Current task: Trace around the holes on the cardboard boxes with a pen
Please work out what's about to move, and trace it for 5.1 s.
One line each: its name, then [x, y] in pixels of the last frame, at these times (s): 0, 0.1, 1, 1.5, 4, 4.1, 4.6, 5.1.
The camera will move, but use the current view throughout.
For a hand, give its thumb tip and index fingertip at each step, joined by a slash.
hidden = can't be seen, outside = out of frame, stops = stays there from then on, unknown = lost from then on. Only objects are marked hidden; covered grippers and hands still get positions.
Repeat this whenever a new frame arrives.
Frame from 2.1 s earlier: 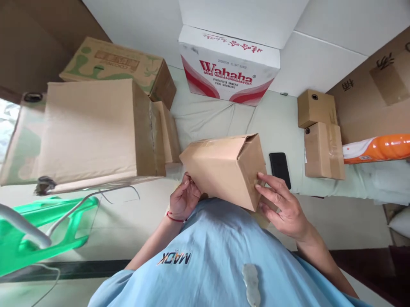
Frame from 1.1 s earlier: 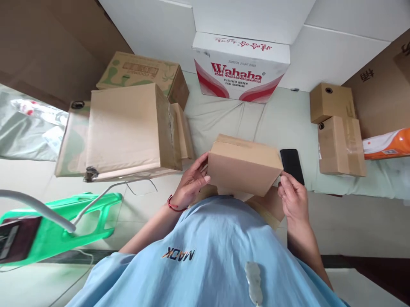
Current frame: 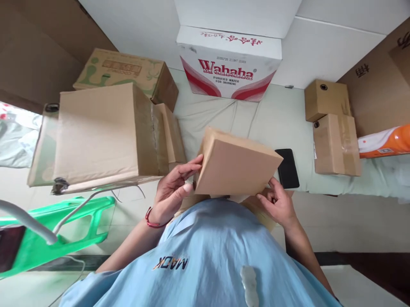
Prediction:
plain brown cardboard box: [236, 165] [239, 164] [220, 176] [224, 188] [235, 149] [235, 149] [226, 143] [219, 145]
black and clear pen: hidden hidden [247, 155] [244, 147] [309, 167] [308, 167] [321, 163] [281, 138]
left hand: [191, 187]/[199, 168] [204, 198]/[212, 175] [198, 171]/[201, 151] [224, 183]/[217, 162] [272, 206]/[273, 214] [267, 173]/[265, 174] [252, 157]/[259, 162] [246, 166]/[253, 165]
right hand: [257, 196]/[262, 177] [261, 190]/[266, 172] [255, 201]/[244, 183] [249, 157]/[254, 158] [308, 169]/[300, 171] [307, 168]/[298, 169] [332, 169]/[319, 157] [292, 135]/[285, 128]

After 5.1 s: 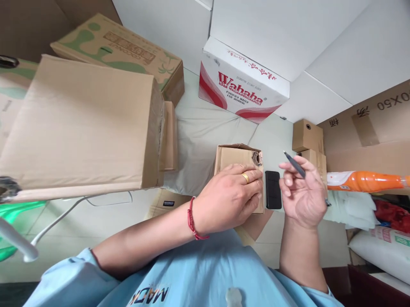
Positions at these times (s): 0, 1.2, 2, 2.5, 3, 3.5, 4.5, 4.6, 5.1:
plain brown cardboard box: [237, 166] [236, 164] [236, 165] [242, 170] [246, 173] [247, 177] [243, 178] [243, 178] [207, 184]
black and clear pen: [306, 177] [291, 159] [303, 173] [272, 184] [258, 189] stops
black smartphone: [273, 189] [273, 189] [273, 189] [273, 189] [275, 189] [274, 196] [278, 206] [277, 205] [279, 193]
left hand: [262, 192]/[263, 190] [267, 194]/[267, 187] [267, 198]/[265, 190] [254, 215]/[265, 189] [254, 207]/[266, 185] [259, 214]/[266, 195] [250, 214]/[258, 213] [250, 214]/[258, 213] [179, 213]/[186, 201]
right hand: [305, 172]/[296, 163] [279, 145]/[268, 158] [294, 154]/[279, 164] [258, 186]/[255, 182] [264, 196]/[279, 193] [264, 204]/[275, 196] [250, 215]/[281, 189] [251, 215]/[281, 189] [268, 198]/[283, 193]

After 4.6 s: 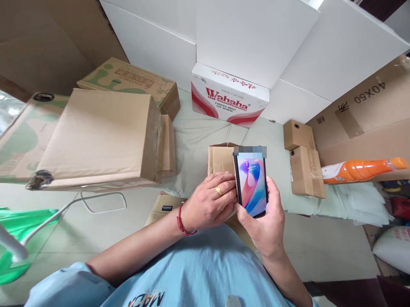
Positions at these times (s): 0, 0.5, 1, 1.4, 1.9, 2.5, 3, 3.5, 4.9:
plain brown cardboard box: [224, 165] [197, 178] [199, 173] [199, 173] [215, 185] [229, 196] [193, 65] [136, 59] [136, 59]
black smartphone: [252, 183] [274, 189] stops
left hand: [235, 198]/[241, 197] [174, 204]/[177, 190] [196, 201]/[172, 180] [179, 200]/[172, 181] [187, 195]/[180, 176] [196, 166]/[199, 153] [196, 183]/[196, 185] [195, 184]/[196, 185] [194, 176]/[198, 179]
right hand: [237, 201]/[264, 177] [265, 195]/[280, 190] [264, 192]/[271, 185] [240, 189]/[234, 177] [256, 196]/[249, 179] [255, 208]/[241, 192] [224, 96]/[210, 96] [159, 55]/[163, 81] [295, 188]/[319, 186]

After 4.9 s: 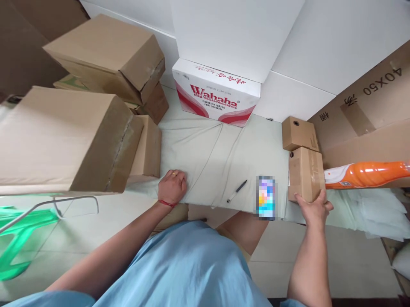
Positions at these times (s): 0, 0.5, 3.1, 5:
narrow taped cardboard box: [306, 175] [308, 183] [207, 174] [211, 186]
left hand: [181, 179]/[185, 183] [187, 173]/[189, 165] unknown
right hand: [293, 194]/[322, 192] [293, 199]/[321, 197] [232, 195]/[205, 198] [222, 214]/[227, 194]

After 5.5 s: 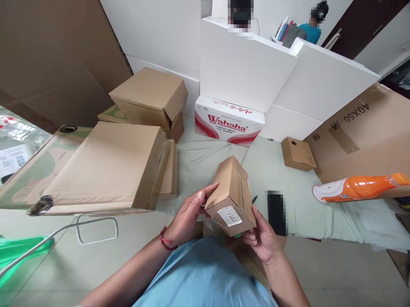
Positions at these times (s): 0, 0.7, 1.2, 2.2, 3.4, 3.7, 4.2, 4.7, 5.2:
narrow taped cardboard box: [230, 196] [225, 197] [228, 208] [208, 214] [238, 201] [236, 201] [243, 203] [245, 201] [245, 198]
black and clear pen: [254, 200] [254, 200] [256, 200] [258, 200] [281, 221] [257, 219] [286, 207] [262, 168] [263, 167]
left hand: [204, 191]/[218, 185] [205, 201]/[213, 203] [198, 206]/[214, 212] [188, 222]/[181, 207] [230, 215]/[216, 226] [232, 213]/[226, 224] [243, 215]/[238, 198] [257, 210]/[258, 206] [255, 209]/[257, 208]
right hand: [252, 207]/[242, 214] [246, 218]/[244, 199] [257, 209]/[270, 187] [255, 198]/[255, 200] [274, 203]/[268, 205] [254, 205]/[249, 202] [285, 194]/[276, 191] [249, 157]/[250, 163] [251, 165]/[250, 168]

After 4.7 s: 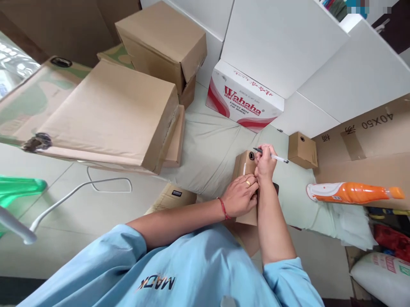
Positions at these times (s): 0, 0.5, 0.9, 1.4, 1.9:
right hand: [261, 142]/[259, 148] [261, 151]/[258, 154] [259, 151]/[257, 153] [258, 152]/[256, 156] [257, 151]/[256, 157]

